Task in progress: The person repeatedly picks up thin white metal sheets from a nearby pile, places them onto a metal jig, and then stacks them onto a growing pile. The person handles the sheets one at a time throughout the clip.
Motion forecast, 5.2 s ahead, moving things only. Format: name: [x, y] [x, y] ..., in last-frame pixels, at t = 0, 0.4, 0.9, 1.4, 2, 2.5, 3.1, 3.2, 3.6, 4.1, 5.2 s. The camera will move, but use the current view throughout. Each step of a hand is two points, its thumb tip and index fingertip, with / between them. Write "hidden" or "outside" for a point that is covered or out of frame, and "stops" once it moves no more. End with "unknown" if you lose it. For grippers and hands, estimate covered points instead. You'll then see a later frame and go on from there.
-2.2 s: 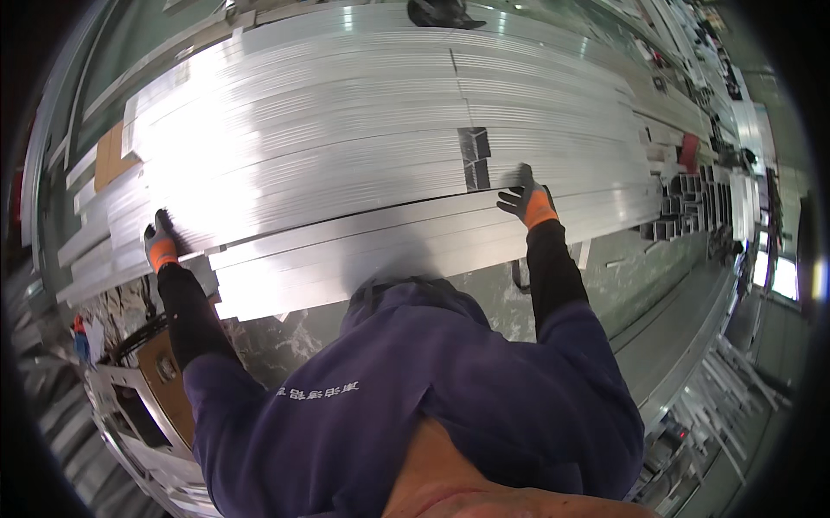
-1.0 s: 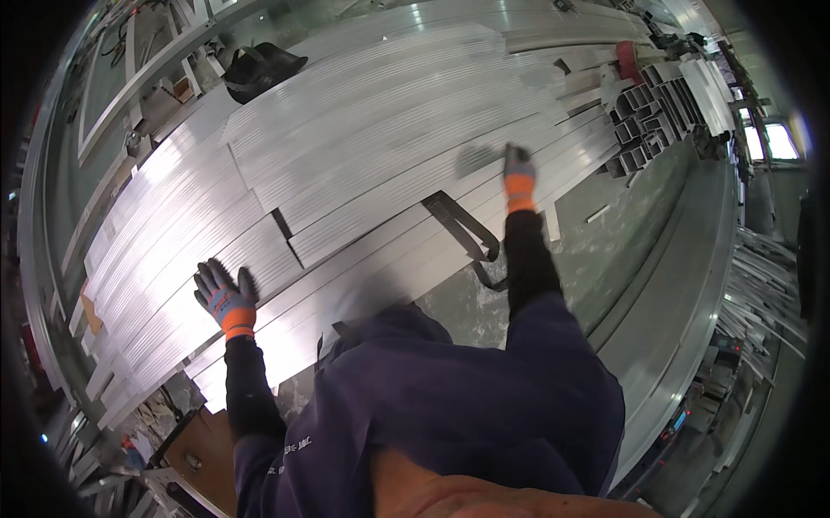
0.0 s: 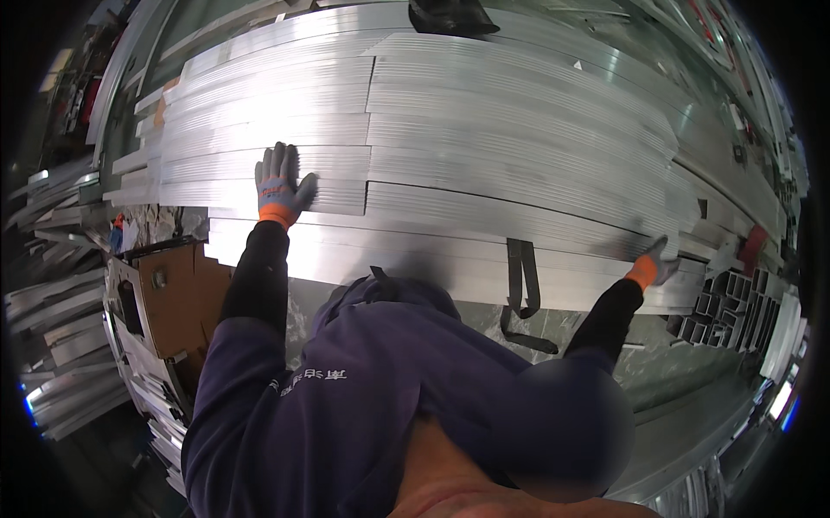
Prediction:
left hand: [311, 176]/[289, 146] [316, 174]/[292, 144] [323, 166]/[298, 137] [267, 235]/[246, 223] [326, 392]/[326, 394] [320, 392]/[321, 392] [256, 401]/[259, 402] [254, 400]/[258, 401] [252, 415]/[261, 418] [271, 423]/[280, 424] [185, 417]/[186, 425]
right hand: [663, 237]/[674, 255] [606, 245]/[603, 232] [600, 237]/[589, 225] [477, 304]/[495, 293] [386, 253]/[405, 254] [323, 304]/[338, 289] [257, 313]/[266, 309] [256, 311]/[266, 305] [211, 301]/[217, 295] [220, 352]/[221, 350] [204, 347]/[211, 347]

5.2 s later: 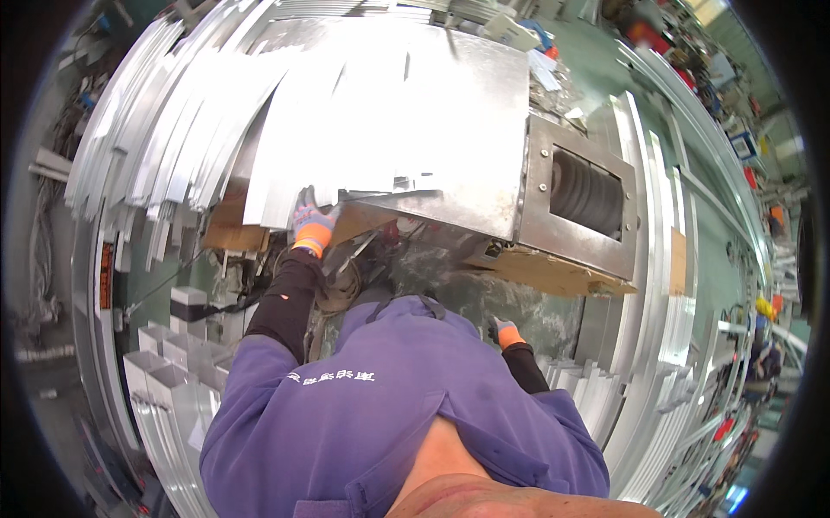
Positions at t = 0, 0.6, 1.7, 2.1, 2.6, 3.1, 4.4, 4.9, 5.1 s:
flat silver-white metal sheet: [318, 123] [372, 97] [577, 200] [584, 246] [582, 211] [591, 206] [589, 231] [598, 174] [591, 218]
left hand: [339, 209]/[306, 189] [398, 173]/[356, 142] [524, 278]/[540, 263] [550, 278]/[548, 259] [593, 221]/[592, 189] unknown
right hand: [489, 315]/[486, 326] [466, 378]/[468, 373] [537, 290]/[539, 274] [560, 322]/[558, 329] [553, 297]/[557, 305] [578, 277]/[574, 291] [571, 303]/[567, 308] [576, 243]/[577, 261] [563, 302]/[566, 312]

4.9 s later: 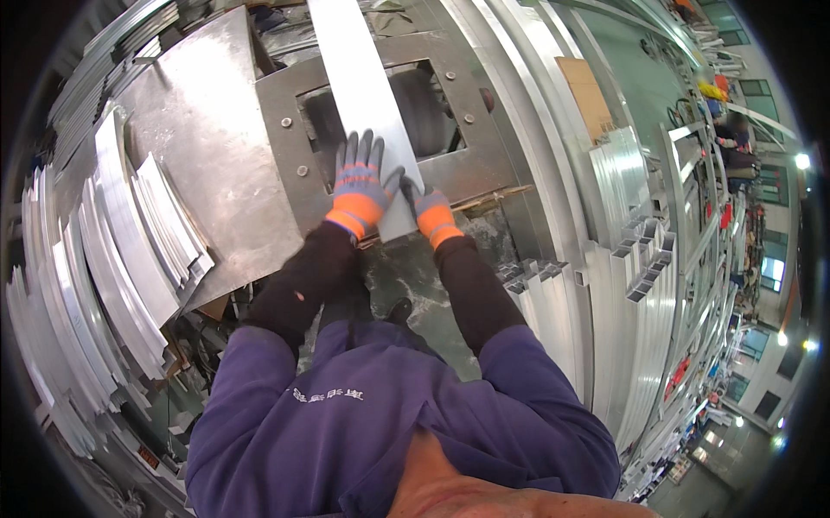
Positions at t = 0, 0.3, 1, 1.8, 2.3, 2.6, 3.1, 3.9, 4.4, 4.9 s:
flat silver-white metal sheet: [362, 97] [384, 160] [441, 257] [426, 265] [394, 172] [409, 161] [430, 238] [399, 191] [371, 133] [410, 217]
left hand: [399, 172]/[376, 138] [410, 140]/[380, 107] [445, 242]/[413, 217] [470, 297]/[468, 273] [432, 187]/[404, 131] [443, 174]/[417, 120] [466, 275]/[448, 224] [399, 210]/[387, 202] [405, 126]/[383, 91] [446, 221]/[423, 182]
right hand: [401, 188]/[424, 196] [426, 263]/[446, 258] [482, 352]/[491, 344] [494, 341]/[512, 327] [440, 259]/[454, 262] [449, 251]/[460, 253] [465, 331]/[471, 325] [444, 275]/[459, 269] [412, 228]/[437, 225] [451, 313]/[465, 305]

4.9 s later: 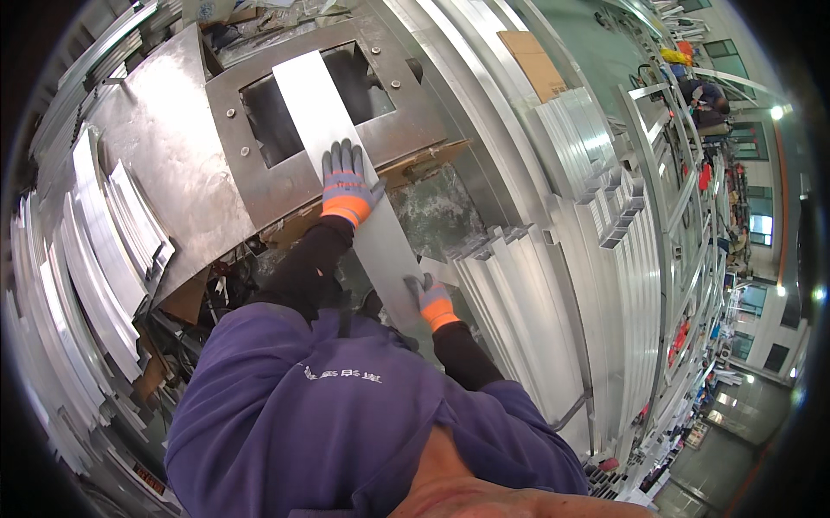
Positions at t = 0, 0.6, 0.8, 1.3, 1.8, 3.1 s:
flat silver-white metal sheet: [349, 181] [347, 197] [265, 177] [182, 157] [172, 168] [172, 168]
flat silver-white metal sheet: [100, 218] [100, 218] [100, 218] [103, 217] [165, 164] [318, 134]
left hand: [383, 180]/[356, 145] [347, 235]/[310, 207] [249, 244]/[213, 235] [143, 264]/[111, 274] [185, 255]/[194, 233] [316, 149]/[301, 104]
right hand: [407, 281]/[424, 273] [412, 300]/[424, 292] [337, 259]/[352, 254] [213, 215]/[239, 209] [207, 225]/[227, 240] [380, 221]/[389, 222]

